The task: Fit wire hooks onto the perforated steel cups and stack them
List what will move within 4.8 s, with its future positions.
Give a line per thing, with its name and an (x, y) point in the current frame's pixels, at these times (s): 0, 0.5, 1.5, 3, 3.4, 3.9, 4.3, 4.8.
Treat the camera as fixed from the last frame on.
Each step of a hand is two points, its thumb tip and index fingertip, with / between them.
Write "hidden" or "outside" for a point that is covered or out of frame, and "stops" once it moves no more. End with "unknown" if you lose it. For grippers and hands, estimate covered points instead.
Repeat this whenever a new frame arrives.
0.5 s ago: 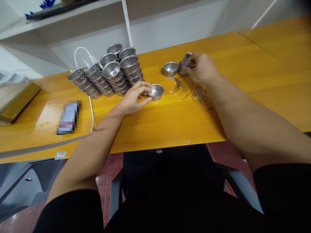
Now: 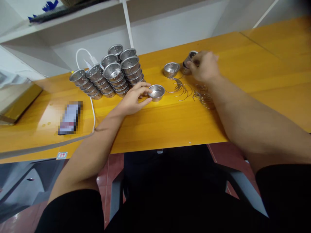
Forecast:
perforated steel cup: (191, 59) (159, 66) (149, 88) (155, 87) (155, 89) stops
perforated steel cup: (171, 70) (171, 70) (171, 70) (171, 70) (171, 70) (172, 70) (169, 61) (150, 81)
left hand: (149, 100)/(153, 94) (155, 94)/(150, 72) (153, 103)/(150, 75) (155, 96)/(152, 78) (156, 97)/(153, 81) (156, 100)/(151, 77) (153, 97)/(150, 72) (152, 97)/(146, 70)
right hand: (187, 64)/(190, 68) (158, 75)/(157, 77) (154, 98)/(155, 93) (161, 95)/(162, 91) (160, 95)/(163, 92) (168, 74)/(170, 68) (166, 69)/(168, 71) (155, 97)/(150, 91)

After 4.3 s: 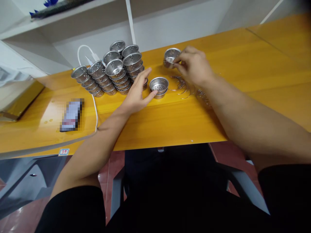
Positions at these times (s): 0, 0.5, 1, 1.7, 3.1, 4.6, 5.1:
perforated steel cup: (172, 58) (152, 78) (153, 80) (152, 79) (158, 81) (163, 84) (163, 84)
perforated steel cup: (195, 63) (195, 63) (195, 63) hidden (193, 59) (150, 76) (150, 76)
left hand: (155, 95)/(152, 69) (154, 95)/(148, 67) (155, 93)/(153, 70) (151, 93)/(143, 67) (156, 94)/(148, 71) (155, 91)/(149, 63) (154, 88)/(150, 64)
right hand: (169, 66)/(170, 68) (157, 95)/(152, 89) (158, 88)/(161, 85) (173, 82)/(180, 79) (174, 64)/(173, 61) (156, 91)/(157, 86) (156, 86)/(159, 83)

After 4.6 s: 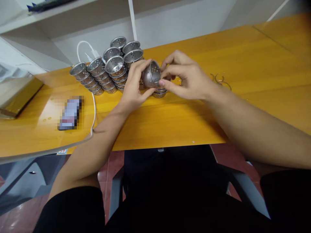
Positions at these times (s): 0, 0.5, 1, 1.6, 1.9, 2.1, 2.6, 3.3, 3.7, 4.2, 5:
perforated steel cup: (160, 95) (160, 95) (160, 95) (160, 95) (160, 95) (160, 95) (162, 85) (161, 73) (156, 71) stops
perforated steel cup: (160, 92) (160, 92) (160, 92) (160, 92) (160, 92) (160, 92) (161, 80) (161, 66) (155, 65) stops
perforated steel cup: (162, 87) (162, 87) (162, 87) (162, 87) (162, 87) (162, 87) (161, 73) (161, 60) (155, 59) stops
perforated steel cup: (152, 74) (152, 75) (152, 74) (155, 71) (159, 73) (160, 75) (162, 64) (162, 51) (155, 49) stops
left hand: (156, 90)/(151, 61) (155, 87)/(152, 62) (153, 90)/(144, 60) (156, 80)/(148, 60) (158, 82)/(157, 69) (159, 83)/(158, 69) (153, 86)/(154, 73) (149, 91)/(150, 83) (149, 92)/(149, 83) (124, 67)/(116, 59) (129, 73)/(120, 71)
right hand: (157, 90)/(159, 84) (158, 85)/(160, 81) (177, 67)/(181, 67) (174, 78)/(168, 66) (165, 91)/(163, 84) (164, 91)/(162, 86) (159, 85)/(155, 75) (159, 80)/(159, 69) (159, 89)/(155, 74) (161, 83)/(158, 72) (163, 81)/(161, 73)

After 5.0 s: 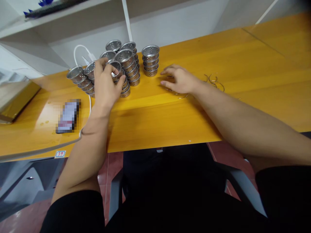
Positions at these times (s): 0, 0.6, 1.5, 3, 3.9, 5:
perforated steel cup: (114, 69) (114, 71) (143, 84) (147, 85) (152, 80) (157, 83)
curved wire hook: hidden hidden (173, 77) (188, 51) (168, 66) (161, 77)
left hand: (126, 75)/(117, 74) (123, 76)/(106, 57) (148, 95)/(141, 75) (154, 96)/(145, 80) (159, 91)/(151, 72) (164, 94)/(156, 76)
right hand: (160, 83)/(157, 75) (158, 84)/(156, 75) (176, 79)/(178, 82) (187, 55)/(180, 53) (162, 68)/(165, 67) (152, 78)/(160, 78)

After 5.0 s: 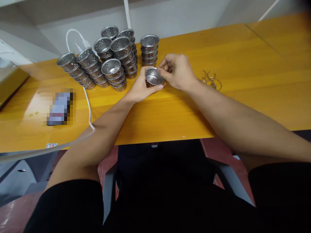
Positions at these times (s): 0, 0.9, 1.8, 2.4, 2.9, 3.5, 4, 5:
perforated steel cup: (154, 77) (151, 75) (151, 75) (151, 75) (149, 73) (149, 73) (151, 74) (153, 72)
curved wire hook: (158, 71) (156, 72) (155, 75) (155, 76) (156, 72) (155, 74) (155, 77) hidden
left hand: (161, 89)/(154, 70) (160, 81)/(154, 70) (159, 87)/(153, 69) (159, 86)/(153, 68) (157, 83)/(150, 65) (156, 83)/(149, 65) (159, 83)/(150, 66) (155, 77)/(149, 61)
right hand: (149, 71)/(158, 72) (154, 73)/(158, 75) (153, 79)/(159, 76) (155, 79)/(156, 78) (153, 74)/(158, 73) (154, 82)/(155, 80) (153, 89)/(152, 85) (151, 82)/(157, 77)

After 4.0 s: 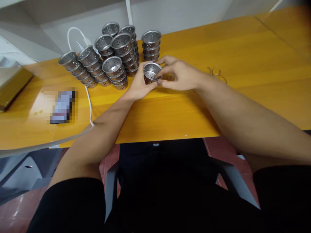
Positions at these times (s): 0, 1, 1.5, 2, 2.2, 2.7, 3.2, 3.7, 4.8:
perforated steel cup: (151, 38) (151, 38) (151, 38) (150, 38) (150, 39) (154, 24) (160, 55) (148, 67) (147, 66)
left hand: (161, 81)/(152, 64) (157, 75)/(151, 58) (156, 76)/(154, 65) (153, 81)/(155, 69) (152, 80)/(155, 70) (151, 80)/(154, 69) (159, 79)/(147, 50) (154, 72)/(141, 45) (154, 71)/(143, 50)
right hand: (155, 88)/(154, 83) (153, 80)/(159, 75) (159, 63)/(162, 49) (154, 50)/(153, 42) (150, 51)/(153, 47) (150, 35)/(158, 32) (154, 70)/(163, 37) (178, 65)/(177, 59) (184, 67)/(185, 68)

